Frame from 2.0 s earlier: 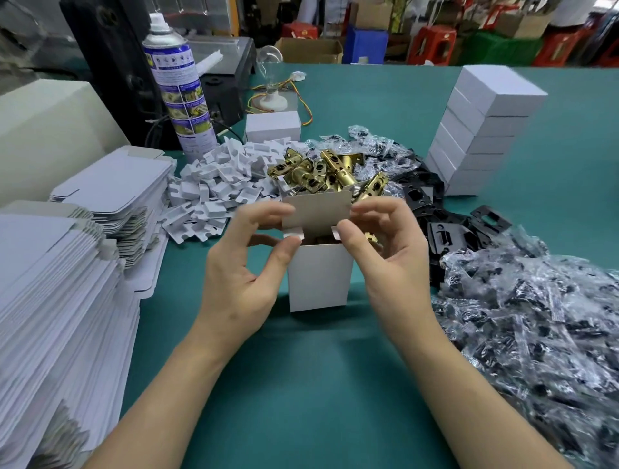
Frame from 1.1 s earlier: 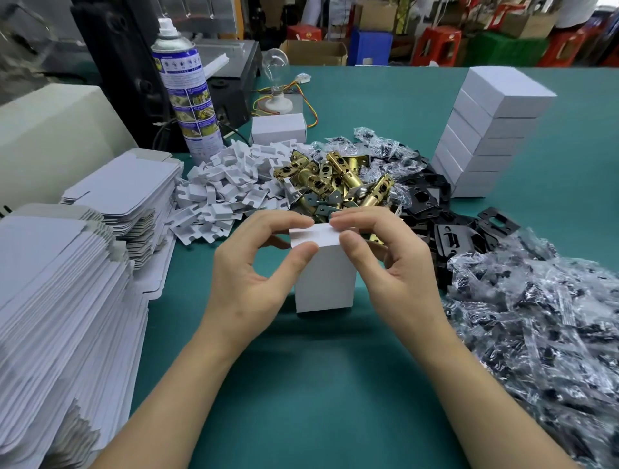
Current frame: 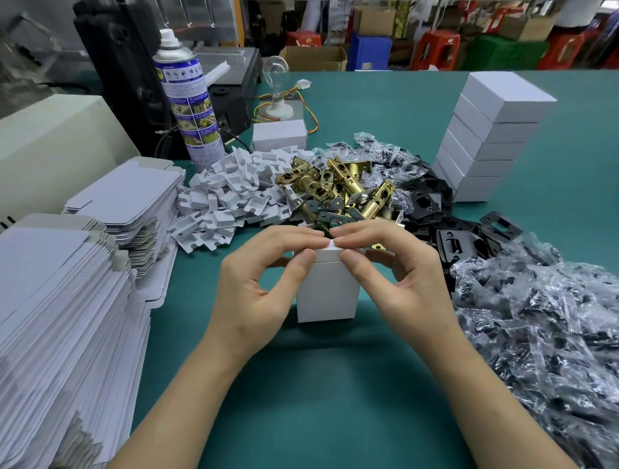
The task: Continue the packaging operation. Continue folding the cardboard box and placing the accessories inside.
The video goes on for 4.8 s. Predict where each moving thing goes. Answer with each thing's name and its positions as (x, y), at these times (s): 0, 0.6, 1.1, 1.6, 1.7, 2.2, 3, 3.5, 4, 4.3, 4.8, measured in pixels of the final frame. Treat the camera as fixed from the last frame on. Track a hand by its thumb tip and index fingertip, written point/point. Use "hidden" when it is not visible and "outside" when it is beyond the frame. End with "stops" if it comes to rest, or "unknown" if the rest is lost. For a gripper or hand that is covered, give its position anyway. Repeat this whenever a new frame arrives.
small white cardboard box: (327, 282) (327, 285) (327, 285) (316, 263) (306, 251) (290, 119) (274, 125) stops
left hand: (307, 250)/(324, 240) (313, 261)/(320, 246) (314, 266)/(322, 249) (297, 241)/(298, 220) (276, 231)/(278, 211) (237, 213)/(259, 203) (297, 240)/(319, 232) (298, 242)/(313, 237) (277, 265)/(275, 275) (269, 270)/(279, 283) (273, 270)/(284, 279)
right hand: (347, 250)/(338, 244) (340, 262)/(341, 252) (340, 264)/(340, 259) (317, 281)/(357, 202) (293, 303)/(336, 221) (296, 145)/(321, 85) (284, 130)/(273, 111) (250, 101)/(255, 93) (161, 205)/(115, 193) (149, 199)/(137, 200) (160, 201)/(146, 205)

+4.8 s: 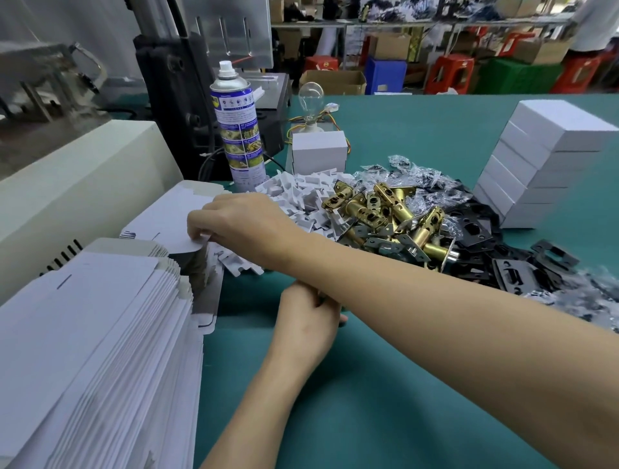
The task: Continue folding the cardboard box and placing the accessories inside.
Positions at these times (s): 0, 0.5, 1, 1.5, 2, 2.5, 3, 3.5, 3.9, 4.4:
white folding carton blank: (172, 217) (253, 128) (380, 318) (377, 324) (390, 337) (383, 316) (378, 299) (374, 288) (385, 284) (376, 295)
left hand: (325, 298)/(342, 309) (326, 269)/(340, 270) (359, 257)/(406, 278) (396, 277)/(413, 284) (447, 313)/(437, 269) (389, 295)/(393, 296) (382, 274)/(378, 274) (364, 272)/(363, 264) (371, 277)/(357, 268) (369, 275)/(336, 212)
right hand: (215, 226)/(202, 229) (290, 117)/(303, 114) (424, 255)/(420, 253) (409, 259)/(397, 247) (422, 256)/(427, 290) (405, 277)/(437, 260) (406, 261)/(399, 271) (395, 269)/(387, 285) (411, 257)/(401, 245) (403, 270)/(399, 228)

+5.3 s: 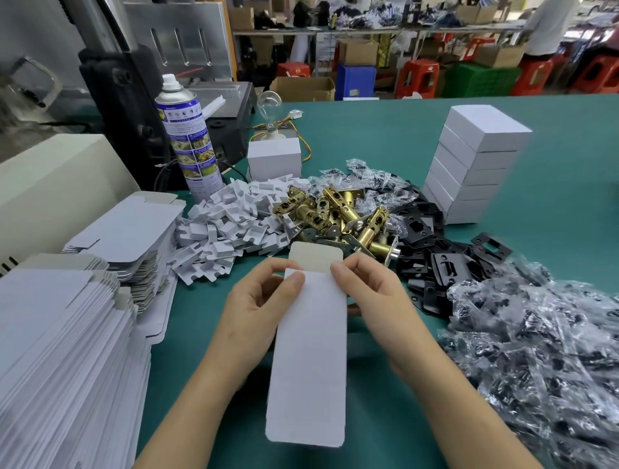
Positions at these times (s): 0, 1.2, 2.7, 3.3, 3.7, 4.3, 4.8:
white folding carton blank: (311, 338) (299, 348) (322, 347) (334, 356) (337, 358) (333, 359) (331, 349)
left hand: (299, 275)/(305, 274) (299, 278)/(305, 286) (286, 265)/(301, 270) (300, 281)/(317, 277) (308, 284)/(324, 279) (299, 284)/(314, 274) (292, 281)/(305, 278)
right hand: (331, 263)/(335, 286) (333, 278)/(312, 274) (321, 286)/(308, 274) (317, 285)/(306, 279) (313, 287)/(315, 285) (314, 294)/(315, 277) (317, 291)/(313, 271)

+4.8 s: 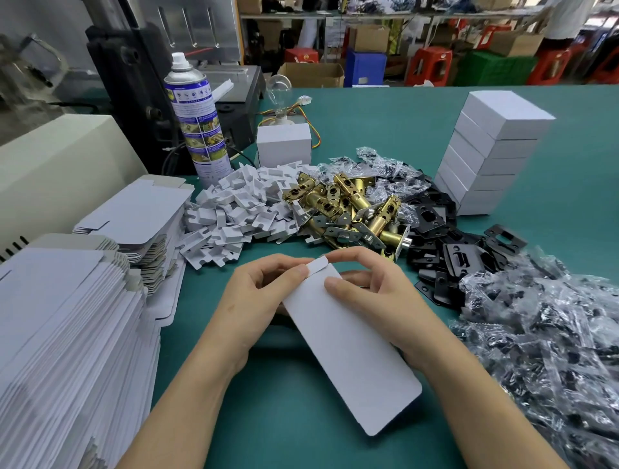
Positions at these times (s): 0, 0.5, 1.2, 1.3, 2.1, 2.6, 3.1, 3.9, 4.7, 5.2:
white folding carton blank: (341, 337) (336, 340) (342, 337) (347, 334) (356, 333) (344, 319) (333, 257) (345, 291) stops
left hand: (303, 268)/(316, 264) (310, 267)/(305, 283) (304, 269)/(312, 276) (303, 271)/(318, 271) (309, 275)/(319, 274) (298, 263)/(317, 266) (280, 256)/(301, 239) (333, 301)/(330, 279) (335, 309)/(333, 287) (333, 305)/(332, 285)
right hand: (328, 278)/(324, 258) (319, 292)/(316, 263) (324, 283)/(320, 254) (330, 279)/(324, 253) (338, 270)/(333, 258) (350, 256)/(331, 248) (338, 270)/(342, 252) (397, 191)/(387, 214) (393, 195)/(403, 195) (380, 187)/(401, 173)

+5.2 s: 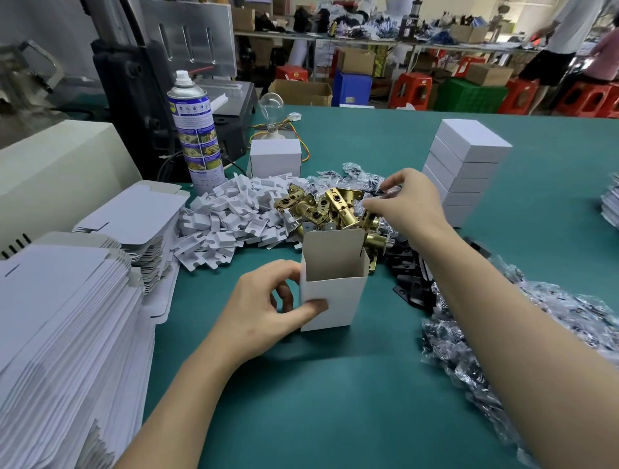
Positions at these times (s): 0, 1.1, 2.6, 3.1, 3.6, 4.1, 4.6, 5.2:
white folding carton blank: (333, 292) (323, 282) stops
brass door latch: (368, 221) (334, 235) (336, 264) stops
small white plastic insert: hidden hidden hidden hidden (230, 243) (241, 221) (299, 205) (324, 238)
left hand: (320, 303)/(319, 285) (323, 294)/(313, 276) (293, 264)/(306, 270) (236, 248)/(227, 225) (237, 250)/(230, 235) (246, 221)/(251, 214) (309, 173)/(312, 185) (342, 224)/(329, 226)
right hand: (363, 199)/(382, 187) (336, 198)/(347, 197) (342, 247)/(317, 238) (363, 242)/(326, 236) (374, 241)/(327, 242) (362, 237)/(321, 239) (364, 237)/(323, 240) (366, 234)/(325, 238)

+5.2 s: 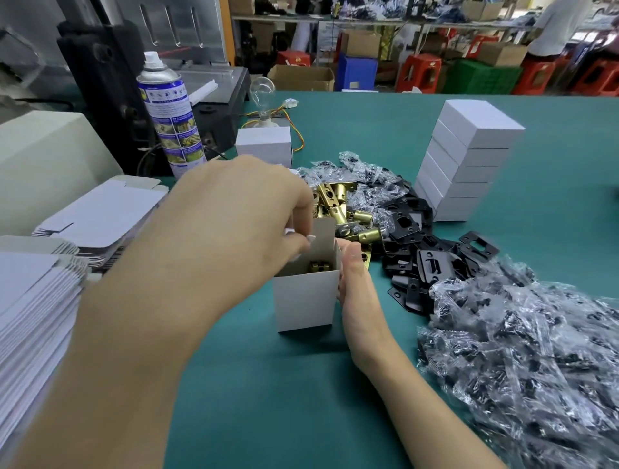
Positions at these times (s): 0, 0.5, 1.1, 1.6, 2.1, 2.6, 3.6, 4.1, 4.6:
black metal strike plate: (436, 266) (436, 266) (436, 266) (433, 266) (429, 265) (432, 241) (344, 298) (369, 201) (289, 269)
left hand: (319, 224)/(303, 228) (309, 246)/(290, 246) (323, 324)/(318, 275) (315, 316)/(310, 282) (316, 311)/(311, 276) (316, 311)/(311, 276) (315, 308)/(311, 273) (313, 311)/(308, 276) (314, 312)/(308, 280)
right hand: (350, 234)/(308, 237) (353, 238)/(313, 239) (350, 249)/(349, 251) (407, 261)/(436, 249) (413, 260)/(431, 252) (430, 216)/(421, 210) (358, 299)/(323, 287) (389, 202)/(398, 165) (309, 253)/(286, 247)

